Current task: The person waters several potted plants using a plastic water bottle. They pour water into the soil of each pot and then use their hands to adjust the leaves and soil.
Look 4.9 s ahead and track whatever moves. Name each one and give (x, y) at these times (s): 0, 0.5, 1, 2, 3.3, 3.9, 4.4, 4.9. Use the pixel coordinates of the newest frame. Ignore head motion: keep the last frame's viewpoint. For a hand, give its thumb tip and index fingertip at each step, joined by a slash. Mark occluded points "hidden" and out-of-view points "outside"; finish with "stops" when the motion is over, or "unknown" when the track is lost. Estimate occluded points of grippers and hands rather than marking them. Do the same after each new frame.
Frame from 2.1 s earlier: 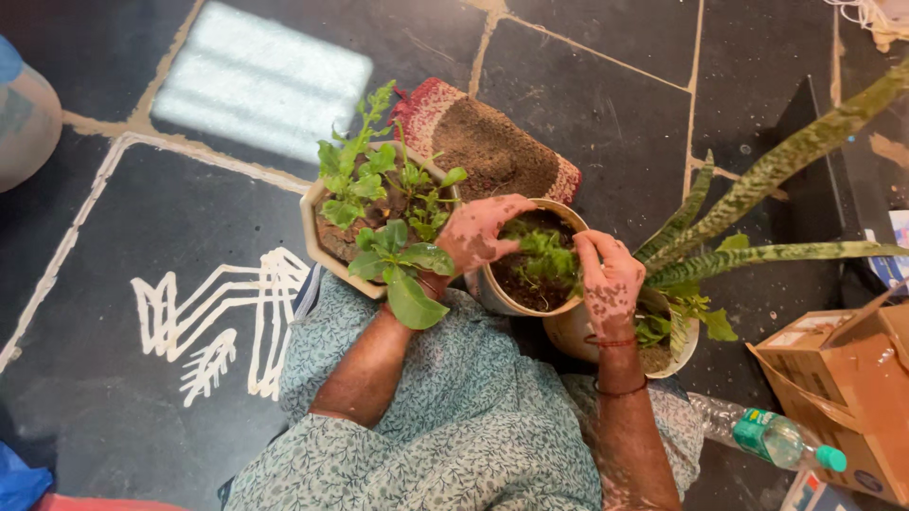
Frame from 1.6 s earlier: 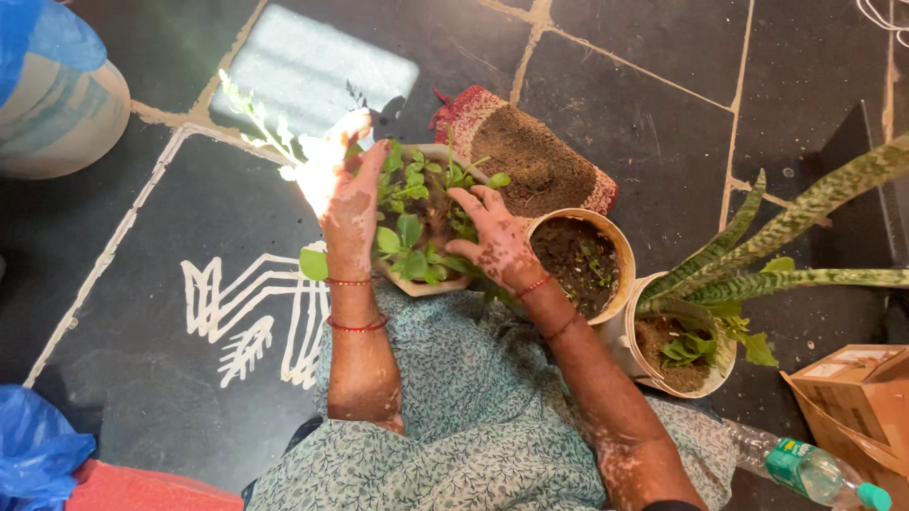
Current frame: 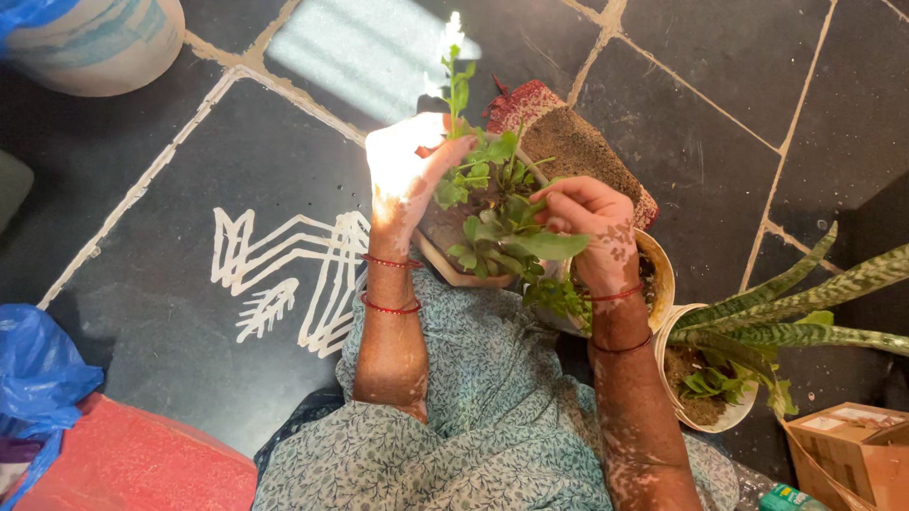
left hand: (462, 140)/(462, 124) (407, 110)/(404, 87) (467, 164)/(471, 123) (407, 114)/(400, 95) (406, 136)/(406, 118) (454, 129)/(452, 104) (462, 132)/(461, 110) (522, 259)/(560, 239)
right hand: (555, 198)/(547, 193) (492, 201)/(499, 163) (528, 179)/(527, 170) (504, 151)/(508, 147) (488, 272)/(479, 246) (525, 265)/(525, 242) (550, 229)/(565, 210) (495, 255)/(501, 234)

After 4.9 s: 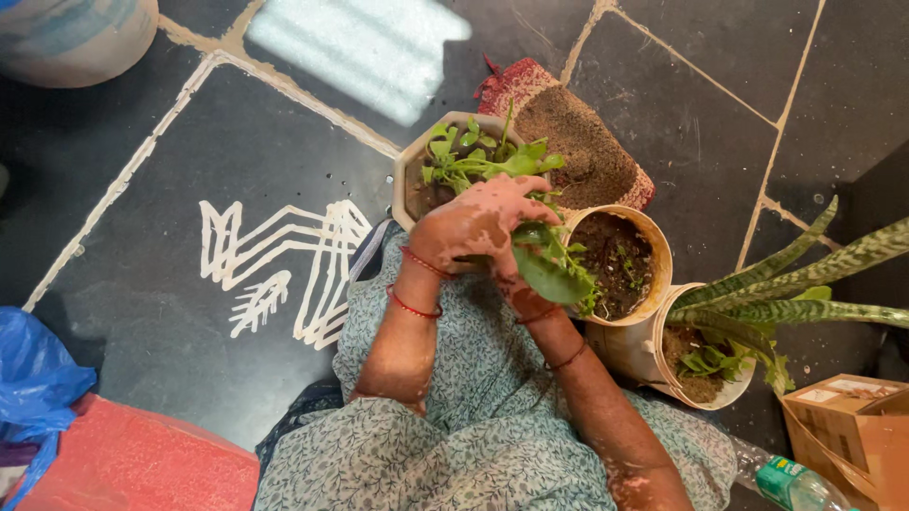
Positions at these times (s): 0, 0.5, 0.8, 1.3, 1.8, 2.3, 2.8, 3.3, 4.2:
left hand: (519, 244)/(557, 222) (508, 187)/(517, 151) (503, 178)/(512, 144) (498, 175)/(508, 139) (498, 178)/(506, 140) (495, 186)/(501, 144) (492, 186)/(498, 138) (491, 186)/(492, 133) (478, 162)/(475, 93)
right hand: (490, 240)/(495, 219) (490, 249)/(495, 234) (492, 263)/(493, 268) (458, 252)/(439, 233) (582, 201)/(577, 195) (534, 194)/(531, 190) (497, 209)/(497, 192) (477, 199)/(479, 163) (444, 220)/(444, 205)

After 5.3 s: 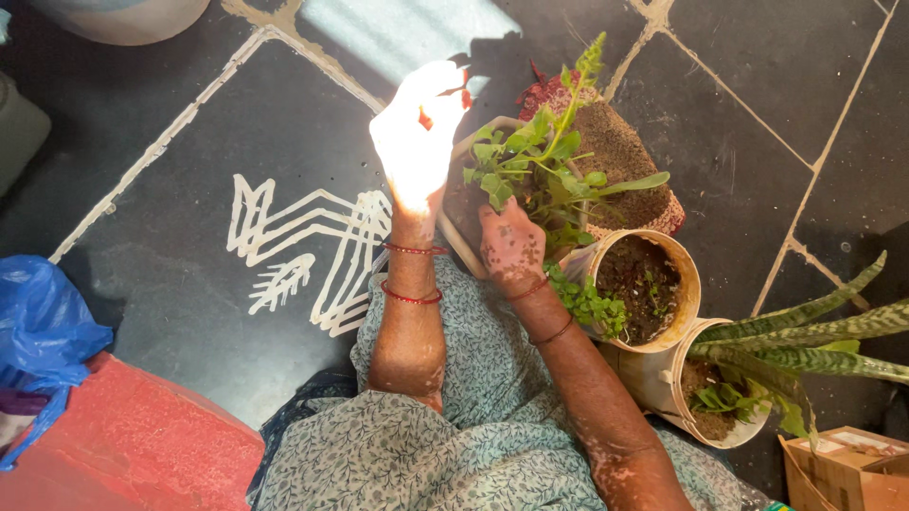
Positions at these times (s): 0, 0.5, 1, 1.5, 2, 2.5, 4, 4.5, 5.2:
snake plant with long mottled leaves: (788, 335) (788, 335) (788, 335) (788, 335) (788, 335) (788, 335) (788, 335) (788, 335) (775, 320)
left hand: (459, 96)/(447, 65) (467, 101)/(458, 75) (535, 147)/(516, 102) (496, 158)/(517, 108) (531, 148)/(530, 123) (552, 170)/(558, 150) (529, 125)/(504, 71) (457, 421)/(463, 402) (480, 506)/(489, 476)
right hand: (492, 223)/(486, 213) (512, 250)/(510, 245) (679, 207)/(682, 184) (562, 231)/(564, 223) (567, 247)/(562, 225) (566, 273)/(570, 252) (764, 422)/(803, 401) (785, 472)/(793, 462) (687, 383)/(707, 355)

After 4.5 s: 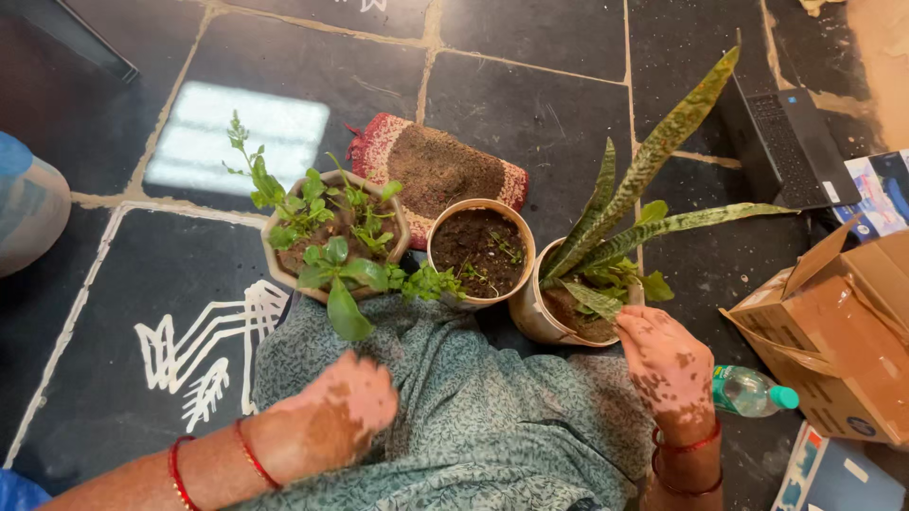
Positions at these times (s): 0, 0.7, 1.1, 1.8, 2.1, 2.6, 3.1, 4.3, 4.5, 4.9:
snake plant with long mottled leaves: (622, 202) (600, 211) (582, 199) (576, 193) (570, 213) (593, 226) (600, 208) (643, 202) (629, 208) (554, 215)
left hand: (349, 433)/(355, 414) (250, 468)/(261, 444) (334, 396)/(343, 376) (541, 247)/(540, 225) (552, 264)/(544, 233) (598, 194)/(591, 167) (553, 149)/(554, 137) (605, 115)/(609, 117) (576, 152)/(579, 146) (520, 247)/(523, 246)
right hand: (622, 328)/(619, 316) (561, 301)/(561, 269) (546, 283)/(546, 272) (604, 247)/(619, 233) (564, 251)/(570, 264) (667, 242)/(667, 260) (734, 248)/(720, 243) (693, 261)/(687, 252) (751, 252)/(732, 239) (653, 212)/(651, 205)

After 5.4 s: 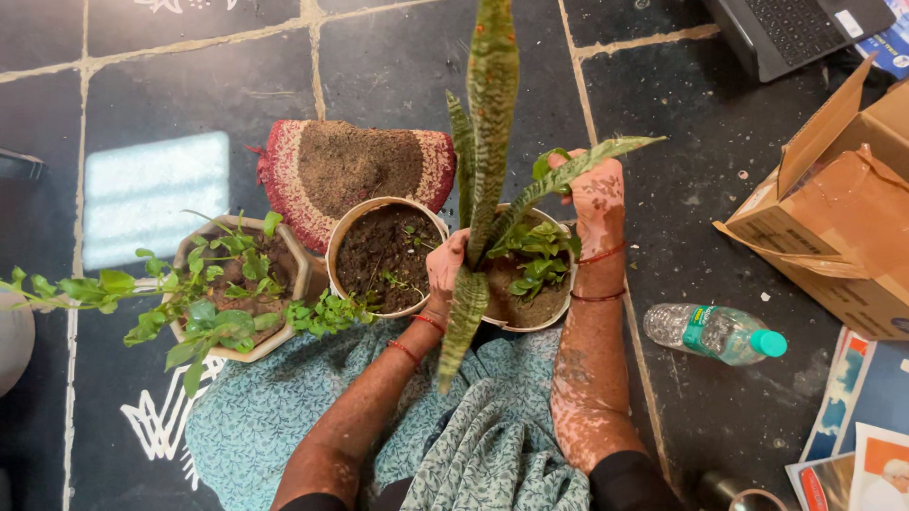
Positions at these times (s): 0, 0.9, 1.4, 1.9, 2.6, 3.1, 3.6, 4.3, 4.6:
snake plant with long mottled leaves: (486, 185) (475, 199) (473, 194) (463, 211) stops
left hand: (464, 238)/(475, 232) (462, 235)/(481, 219) (468, 238)/(473, 218) (458, 303)/(432, 275) (526, 292)/(519, 270) (511, 284)/(520, 277) (513, 285)/(517, 290) (483, 328)/(482, 317) (384, 321)/(370, 301)
right hand: (556, 159)/(555, 165) (605, 228)/(610, 216) (536, 264)/(535, 239) (554, 278)/(535, 259) (555, 274)/(534, 250) (547, 279)/(531, 247) (548, 279)/(533, 251) (556, 280)/(546, 246) (559, 245)/(556, 238)

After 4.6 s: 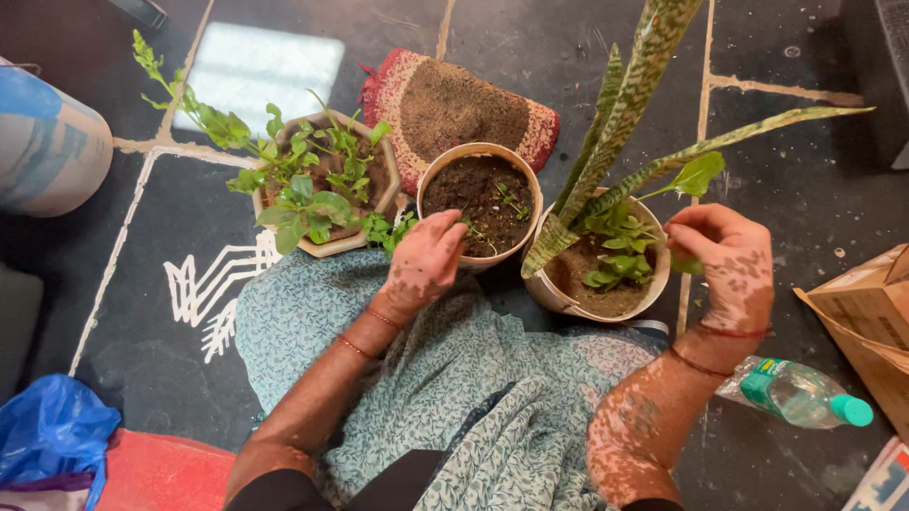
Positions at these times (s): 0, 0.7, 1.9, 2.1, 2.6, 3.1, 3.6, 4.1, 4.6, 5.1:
snake plant with long mottled leaves: (604, 156) (604, 156) (599, 160) (601, 166) (622, 173) (630, 152) (636, 145) (661, 172) (700, 225) (759, 225)
left hand: (466, 250)/(465, 225) (501, 281)/(494, 268) outside outside (543, 308)/(542, 251) (600, 224)/(588, 179) (577, 219)/(583, 186) (572, 213)/(584, 196) (584, 237)/(592, 206) (654, 246)/(666, 173)
right hand: (672, 232)/(670, 225) (599, 234)/(594, 220) (599, 212)/(610, 183) (595, 217)/(610, 193) (664, 203)/(680, 186) (700, 198)/(741, 149) (635, 180)/(666, 139) (605, 209)/(627, 174) (759, 212)/(805, 190) outside

